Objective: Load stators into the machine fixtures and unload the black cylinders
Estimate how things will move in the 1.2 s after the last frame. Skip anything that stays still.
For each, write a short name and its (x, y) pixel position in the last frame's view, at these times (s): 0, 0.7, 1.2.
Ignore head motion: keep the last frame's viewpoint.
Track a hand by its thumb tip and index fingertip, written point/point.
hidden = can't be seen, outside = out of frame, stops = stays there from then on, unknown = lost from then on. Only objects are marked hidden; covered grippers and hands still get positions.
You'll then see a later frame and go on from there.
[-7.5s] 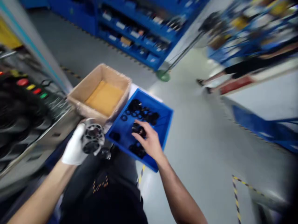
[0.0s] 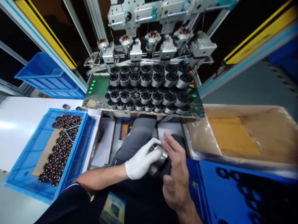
steel stator core: (158, 160) (130, 88) hidden
left hand: (167, 152)/(168, 150) (134, 94)/(130, 84) (93, 95)/(84, 90)
right hand: (165, 175)/(163, 140) (158, 172)/(148, 163) (158, 150)/(150, 144)

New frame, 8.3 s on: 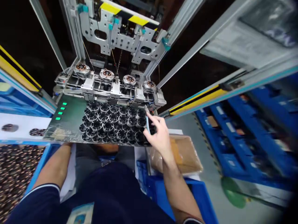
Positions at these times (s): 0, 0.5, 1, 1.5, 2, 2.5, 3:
blue-handled cutters: (148, 121) (136, 117) (142, 121) stops
copper-wound stator: (82, 67) (82, 67) (87, 69) (85, 68) (70, 43) (66, 112) (72, 107)
copper-wound stator: (107, 74) (107, 74) (107, 74) (104, 72) (95, 66) (77, 108) (71, 109)
right hand: (145, 128)/(145, 113) (142, 116)/(139, 101) (112, 77)/(115, 74) (103, 77)/(106, 74) (93, 79)/(98, 78) (77, 111)/(78, 106) (144, 97)/(143, 94)

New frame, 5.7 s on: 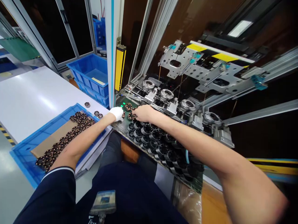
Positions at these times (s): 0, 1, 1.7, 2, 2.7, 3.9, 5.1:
copper-wound stator: (123, 115) hidden (133, 114) stops
unwound stator with black caps: hidden (158, 97) (158, 87) (161, 82) (173, 101) (177, 98) (151, 81)
unwound stator with black caps: hidden (187, 112) (185, 102) (190, 100) (200, 107) (210, 105) (172, 90)
left hand: (123, 119)/(122, 115) (161, 105)/(163, 87) (158, 94)/(162, 82) (163, 89)/(166, 75) (177, 109)/(177, 94) (177, 106)/(185, 90) (158, 83)/(158, 75)
right hand: (132, 120)/(131, 115) (180, 117)/(188, 103) (177, 104)/(186, 96) (181, 103)/(191, 93) (190, 113)/(200, 101) (200, 111)/(212, 100) (170, 96)/(170, 88)

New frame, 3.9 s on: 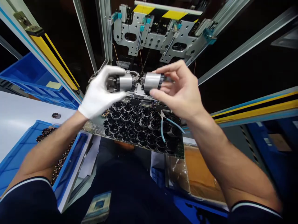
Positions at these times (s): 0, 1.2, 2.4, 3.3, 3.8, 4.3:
unwound stator with black caps: (124, 83) (111, 68) stops
unwound stator with black caps: (153, 82) (133, 72) stops
unwound stator with black caps: hidden hidden (115, 109) (140, 83) (141, 76) (142, 84)
unwound stator with black caps: hidden hidden (127, 111) (176, 90) (186, 88) (175, 93)
left hand: (126, 93)/(125, 71) (118, 68)/(115, 59) (118, 120)/(115, 114) (145, 90)/(141, 79) (143, 82)/(144, 68) (146, 91)/(143, 80)
right hand: (145, 92)/(155, 74) (132, 79)/(131, 70) (125, 123)/(125, 119) (169, 95)/(173, 86) (178, 93)/(182, 76) (168, 94)/(173, 85)

